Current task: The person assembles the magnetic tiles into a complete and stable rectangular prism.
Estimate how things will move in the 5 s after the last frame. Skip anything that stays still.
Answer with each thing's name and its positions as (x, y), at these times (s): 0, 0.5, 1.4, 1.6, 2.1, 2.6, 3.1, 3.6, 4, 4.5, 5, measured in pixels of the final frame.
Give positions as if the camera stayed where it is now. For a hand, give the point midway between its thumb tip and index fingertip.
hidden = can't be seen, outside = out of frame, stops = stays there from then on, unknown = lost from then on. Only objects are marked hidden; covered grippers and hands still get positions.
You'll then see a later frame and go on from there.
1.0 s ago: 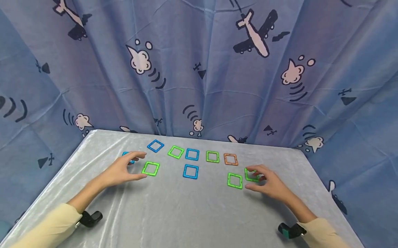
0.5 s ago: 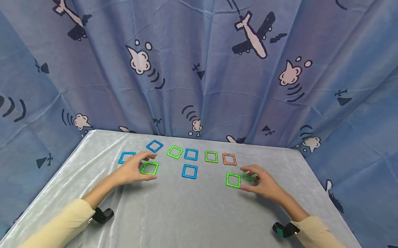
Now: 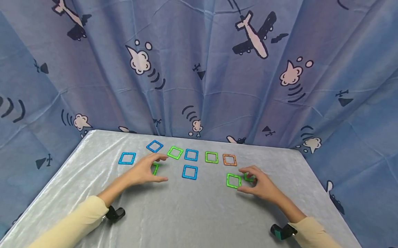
blue square magnetic tile: (190, 172) (190, 172) (190, 172) (190, 172) (190, 172) (190, 173) (189, 172) (188, 171) (182, 171) (181, 171) (184, 171)
green square magnetic tile: (234, 181) (234, 181) (234, 181) (234, 181) (234, 181) (234, 181) (233, 179) (227, 175) (219, 174) (209, 173) (205, 173)
left hand: (175, 168) (186, 168) (192, 171) (192, 171) (195, 172) (195, 172) (194, 170) (192, 170) (187, 169) (186, 169) (189, 169)
right hand: (244, 179) (243, 180) (241, 182) (241, 182) (241, 183) (241, 183) (240, 180) (234, 176) (226, 174) (217, 173) (212, 173)

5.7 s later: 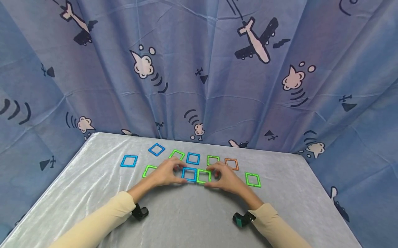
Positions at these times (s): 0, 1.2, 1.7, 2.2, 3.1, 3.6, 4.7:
left hand: (194, 174) (197, 178) (186, 176) (167, 179) (148, 173) (154, 171) (157, 172)

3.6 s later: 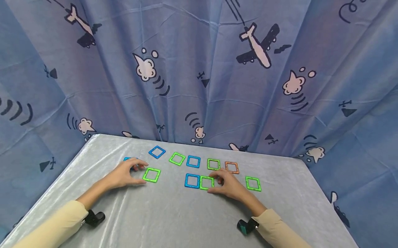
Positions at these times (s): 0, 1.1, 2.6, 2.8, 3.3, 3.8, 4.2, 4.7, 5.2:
green square magnetic tile: (152, 175) (151, 175) (155, 173) (157, 172) (163, 172) (166, 171) (169, 171) (173, 173) (175, 174)
left hand: (154, 173) (157, 174) (161, 173) (163, 172) (168, 170) (173, 170) (175, 170) (179, 171) (182, 173)

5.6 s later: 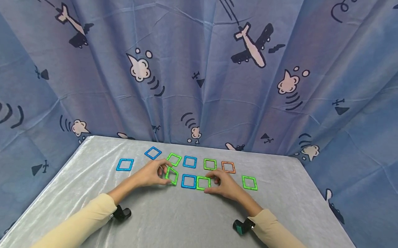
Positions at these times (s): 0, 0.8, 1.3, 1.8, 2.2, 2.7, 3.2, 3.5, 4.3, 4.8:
green square magnetic tile: (172, 176) (175, 177) (177, 176) (179, 176) stops
left hand: (179, 174) (183, 175) (185, 174) (188, 172) stops
right hand: (211, 184) (211, 183) (211, 184) (211, 183) (211, 183) (211, 183) (212, 183) (219, 179) (250, 178) (259, 184)

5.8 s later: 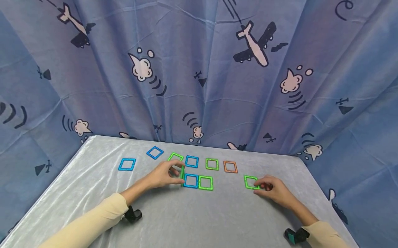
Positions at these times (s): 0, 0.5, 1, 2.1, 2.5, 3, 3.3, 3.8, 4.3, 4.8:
green square magnetic tile: (252, 183) (252, 182) (252, 182) (241, 171) (231, 171) (222, 172) (217, 174) (210, 176) (204, 179) (199, 183)
right hand: (260, 188) (260, 188) (260, 188) (249, 177) (239, 176) (230, 176) (227, 177) (221, 180) (215, 181) (211, 182)

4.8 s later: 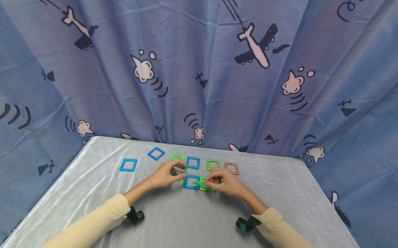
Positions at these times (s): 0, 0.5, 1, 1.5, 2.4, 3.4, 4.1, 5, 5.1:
green square magnetic tile: (200, 185) (197, 187) (193, 188) (192, 188) (191, 185) stops
right hand: (211, 184) (208, 184) (205, 184) (201, 184) stops

